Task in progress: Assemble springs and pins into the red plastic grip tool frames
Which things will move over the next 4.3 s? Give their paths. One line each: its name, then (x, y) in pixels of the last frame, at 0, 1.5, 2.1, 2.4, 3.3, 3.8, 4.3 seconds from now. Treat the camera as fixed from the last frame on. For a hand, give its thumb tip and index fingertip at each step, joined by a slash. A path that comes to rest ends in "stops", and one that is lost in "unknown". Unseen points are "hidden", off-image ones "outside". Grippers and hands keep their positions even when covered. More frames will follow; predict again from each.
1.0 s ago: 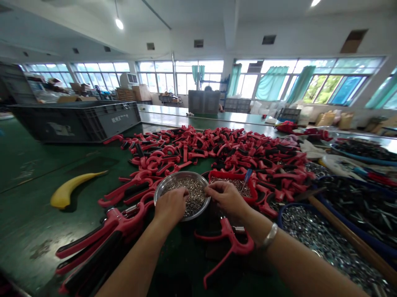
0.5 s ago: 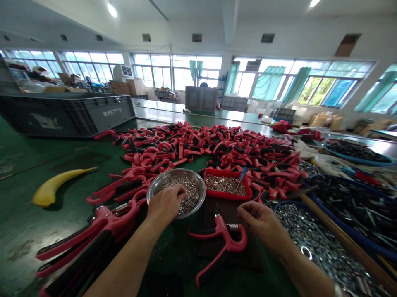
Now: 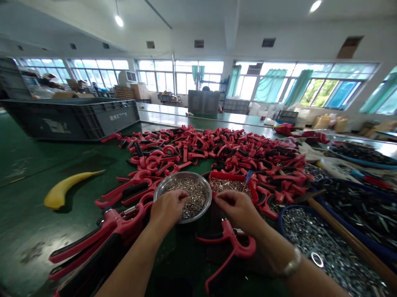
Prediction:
red and black grip tool with spring: (232, 241) (232, 241) (232, 241) (232, 241) (227, 241) (230, 244) (243, 248)
left hand: (188, 197)/(188, 198) (235, 224)/(231, 227) (237, 220)/(229, 223) (235, 217)/(231, 221) (221, 211)/(217, 211) (226, 231)/(230, 228) (235, 232)/(237, 228)
right hand: (212, 198)/(209, 199) (255, 232)/(246, 218) (235, 222)/(232, 221) (237, 220)/(235, 222) (244, 240)/(235, 238) (253, 257)/(234, 239) (256, 268)/(241, 247)

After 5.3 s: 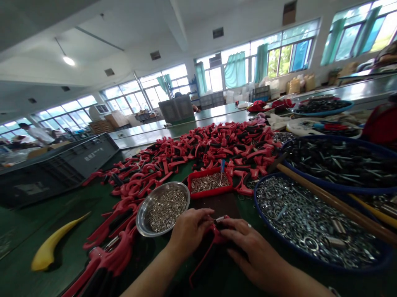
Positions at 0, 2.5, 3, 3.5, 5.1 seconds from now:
hammer with wooden handle: (316, 191) hidden hidden (273, 228) (260, 225)
left hand: (209, 222)/(214, 212) (210, 269)/(216, 231) (212, 269)/(215, 228) (214, 263)/(215, 229) (208, 260)/(210, 229)

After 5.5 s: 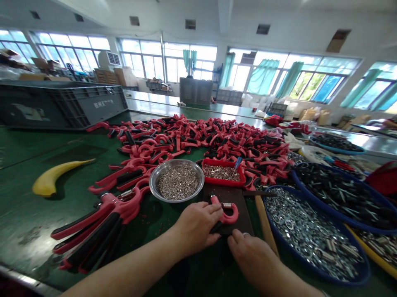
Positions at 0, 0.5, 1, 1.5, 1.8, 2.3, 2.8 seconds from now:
left hand: (220, 239)/(225, 212) (246, 252)/(262, 186) unknown

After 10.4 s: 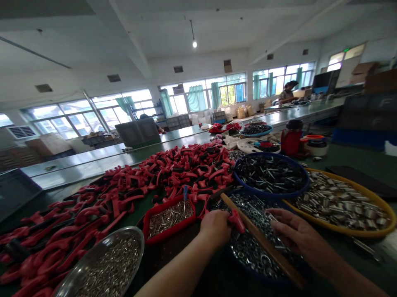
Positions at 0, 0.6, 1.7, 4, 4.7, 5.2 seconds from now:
red and black grip handle piece: (234, 220) (238, 219) (170, 287) hidden (247, 242) (212, 246)
small steel coil spring: (271, 217) (272, 216) (196, 264) (239, 201) (243, 221) (246, 239)
left hand: (230, 223)/(232, 222) (233, 227)/(235, 226) (179, 272)/(191, 289) unknown
right hand: (271, 219)/(265, 212) (270, 219)/(266, 211) (184, 270)/(194, 266) (235, 202)/(234, 192) (267, 222)/(268, 216) (241, 238)/(242, 234)

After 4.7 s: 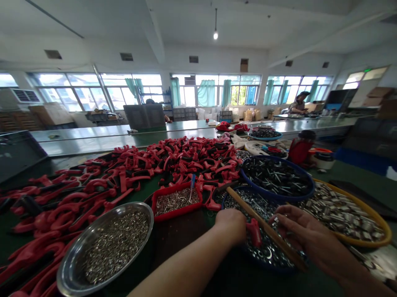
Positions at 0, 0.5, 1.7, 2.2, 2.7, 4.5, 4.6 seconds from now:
red and black grip handle piece: (253, 231) (222, 229) (205, 262) (206, 276) (195, 260) stops
small steel coil spring: (255, 211) (257, 227) (213, 237) (210, 241) hidden hidden hidden
left hand: (246, 234)/(246, 232) (239, 225)/(236, 226) (215, 260)/(215, 265) (217, 283)/(220, 272) (189, 237)/(202, 258) (194, 243)/(202, 258) (194, 242)/(201, 258)
right hand: (278, 216)/(277, 211) (254, 225)/(252, 222) (215, 240)/(210, 230) (202, 247)/(203, 244) (253, 223)/(246, 225) (236, 295)/(222, 278) unknown

